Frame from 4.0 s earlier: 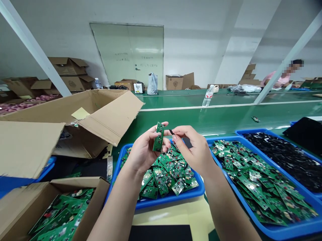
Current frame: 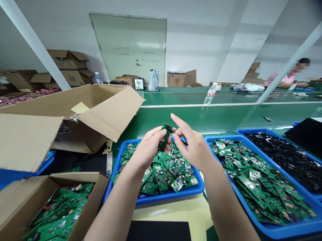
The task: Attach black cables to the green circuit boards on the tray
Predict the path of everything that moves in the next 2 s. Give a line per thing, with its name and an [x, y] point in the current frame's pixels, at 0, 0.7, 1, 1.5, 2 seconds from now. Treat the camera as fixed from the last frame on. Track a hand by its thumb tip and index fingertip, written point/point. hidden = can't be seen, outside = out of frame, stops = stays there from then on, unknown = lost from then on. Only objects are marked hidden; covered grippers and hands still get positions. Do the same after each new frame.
green circuit board: [165, 136] [166, 136] [168, 134] [174, 137] [167, 134]
black flat cable: [172, 133] [174, 132] [186, 137] [183, 131] [180, 126]
left hand: [169, 132]/[171, 137] [169, 129]/[168, 140] [171, 130]/[170, 142] [177, 134]/[173, 147] [170, 131]/[166, 145]
right hand: [177, 135]/[170, 115] [176, 136]/[168, 117] [180, 132]/[172, 121] [182, 129]/[174, 133] [182, 129]/[180, 113]

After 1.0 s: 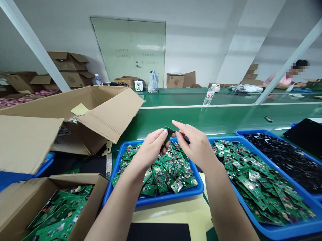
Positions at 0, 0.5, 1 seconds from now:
black flat cable: [185, 138] [182, 132] [179, 127]
left hand: [170, 131]/[169, 143] [176, 136]/[173, 149] [170, 132]/[165, 146]
right hand: [179, 133]/[172, 123] [181, 130]/[174, 134] [181, 131]/[179, 114]

